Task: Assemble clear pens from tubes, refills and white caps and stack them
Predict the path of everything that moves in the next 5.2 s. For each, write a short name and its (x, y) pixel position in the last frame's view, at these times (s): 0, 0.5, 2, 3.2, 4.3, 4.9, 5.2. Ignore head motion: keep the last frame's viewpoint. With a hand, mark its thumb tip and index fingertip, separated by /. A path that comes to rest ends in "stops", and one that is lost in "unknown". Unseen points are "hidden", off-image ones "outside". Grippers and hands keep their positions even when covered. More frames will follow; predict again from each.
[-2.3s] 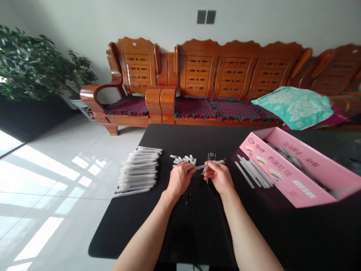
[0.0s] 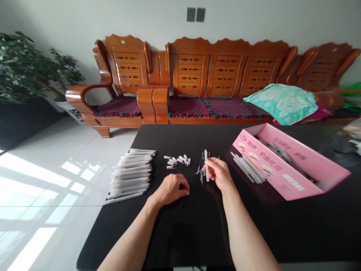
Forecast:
clear pen tube: (206, 166) (202, 164) (219, 160) (202, 165) (205, 162) (203, 163) (203, 163)
left hand: (188, 191)/(189, 191) (189, 172)/(188, 170) (189, 172)/(190, 174) (192, 174)/(189, 176) (192, 172)/(189, 172) stops
right hand: (207, 161)/(206, 163) (203, 163)/(203, 161) (219, 159)/(221, 158) (205, 163)/(206, 162) (206, 161)/(208, 161) (203, 163)/(205, 161) (203, 162)/(205, 162)

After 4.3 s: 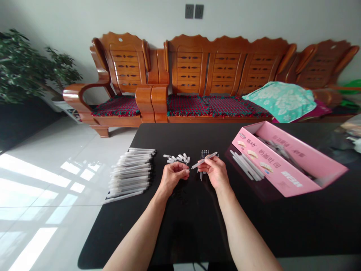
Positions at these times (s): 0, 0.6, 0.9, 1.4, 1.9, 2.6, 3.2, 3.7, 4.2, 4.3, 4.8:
clear pen tube: (205, 160) (202, 161) (202, 161) (203, 161) (202, 161) (202, 161) (203, 161) (202, 161) (202, 161) (202, 161) (192, 158)
left hand: (192, 171)/(188, 170) (192, 170)/(188, 171) (192, 169)/(188, 170) (192, 168)/(189, 173) (192, 168)/(188, 172) (190, 166)/(190, 170) (191, 167)/(188, 174) (193, 169)/(187, 171) (193, 169)/(188, 172) (192, 168)/(189, 172) (186, 165)/(184, 171)
right hand: (206, 159)/(207, 159) (203, 161)/(205, 159) (202, 160)/(204, 160) (203, 160)/(204, 159) (202, 160)/(204, 159) (202, 160)/(204, 159) (203, 160)/(205, 159) (202, 160)/(204, 159) (202, 160)/(204, 160) (202, 160)/(204, 159) (202, 160)/(202, 152)

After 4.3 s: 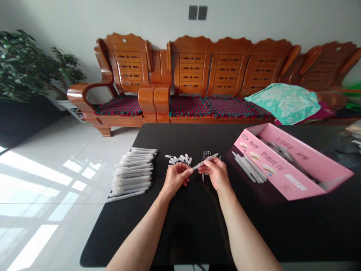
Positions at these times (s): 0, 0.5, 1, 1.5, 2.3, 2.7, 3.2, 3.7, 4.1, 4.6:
clear pen tube: (205, 162) (194, 159) (211, 159) (214, 158) (208, 163) (206, 164) stops
left hand: (194, 168)/(191, 173) (188, 165)/(186, 172) (192, 176)/(191, 177) (191, 187)/(191, 186) (187, 165)/(186, 166) (188, 165)/(186, 167) (190, 167)/(189, 168) stops
right hand: (205, 161)/(207, 161) (204, 161)/(204, 154) (206, 160)/(206, 157) (212, 157)/(212, 158) (206, 161)/(206, 161) (203, 163)/(202, 162) stops

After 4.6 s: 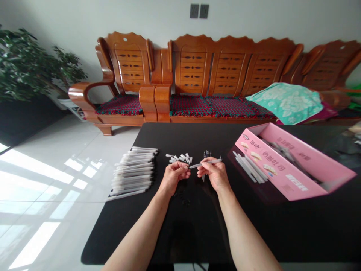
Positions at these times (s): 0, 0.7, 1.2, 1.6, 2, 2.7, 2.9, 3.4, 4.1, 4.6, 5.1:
clear pen tube: (205, 163) (205, 163) (210, 161) (210, 162) (208, 162) (205, 164) (205, 164) (205, 165) (158, 156) hidden hidden
white pen cap: hidden hidden hidden (171, 165) (179, 166) (189, 169) (190, 169) hidden hidden hidden hidden
left hand: (189, 167)/(188, 167) (190, 167)/(189, 169) (181, 171)/(182, 169) (173, 164)/(172, 160) (180, 168)/(181, 165) (192, 170)/(193, 169) (193, 170)/(194, 171) (192, 171)/(195, 172) (148, 161)/(151, 159) (125, 168)/(127, 165) (141, 160)/(143, 155)
right hand: (203, 163)/(202, 162) (203, 163)/(202, 163) (208, 160)/(208, 160) (207, 160)/(207, 160) (206, 161)/(205, 161) (202, 163)/(202, 163) (202, 163)/(202, 163) (201, 164)/(201, 165) (208, 159)/(204, 158) (208, 159)/(204, 158) (243, 165)/(243, 163)

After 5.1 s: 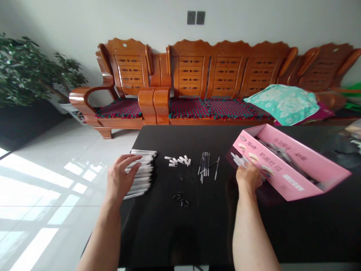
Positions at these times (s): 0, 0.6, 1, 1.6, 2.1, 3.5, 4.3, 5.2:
clear pen tube: hidden (231, 164) (226, 164) (224, 157) (224, 157) (211, 162) (204, 163) (204, 163)
thin pen refill: (203, 170) (203, 170) (200, 168) (192, 171) (193, 170) hidden hidden hidden
left hand: (140, 162)/(142, 157) (202, 173)/(202, 172) (198, 170)/(198, 172) (187, 174)/(187, 175) (187, 173)/(187, 175) (181, 181)/(185, 178) (193, 174)/(191, 172) (190, 170)/(187, 170)
right hand: (241, 166)/(242, 164) (232, 167)/(233, 169) (227, 160)/(228, 163) (226, 157)/(227, 156) (225, 157)/(226, 155) (213, 161)/(212, 160) (205, 163)/(206, 161) (205, 162)/(206, 161)

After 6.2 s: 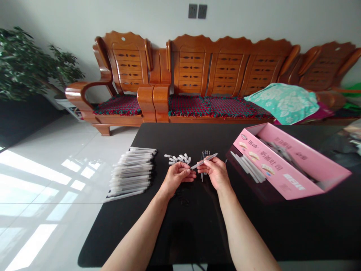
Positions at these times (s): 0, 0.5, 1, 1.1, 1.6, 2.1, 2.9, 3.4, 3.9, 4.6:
white pen cap: hidden hidden hidden hidden hidden hidden hidden (172, 163) (174, 165) (188, 166)
left hand: (193, 169)/(188, 169) (191, 167)/(190, 168) (192, 168)/(189, 173) (192, 169)/(189, 172) (190, 166)/(190, 173) (192, 167)/(192, 174) (196, 174)/(191, 176) (169, 162)/(174, 160) (171, 166)/(173, 165) (189, 166)/(188, 168)

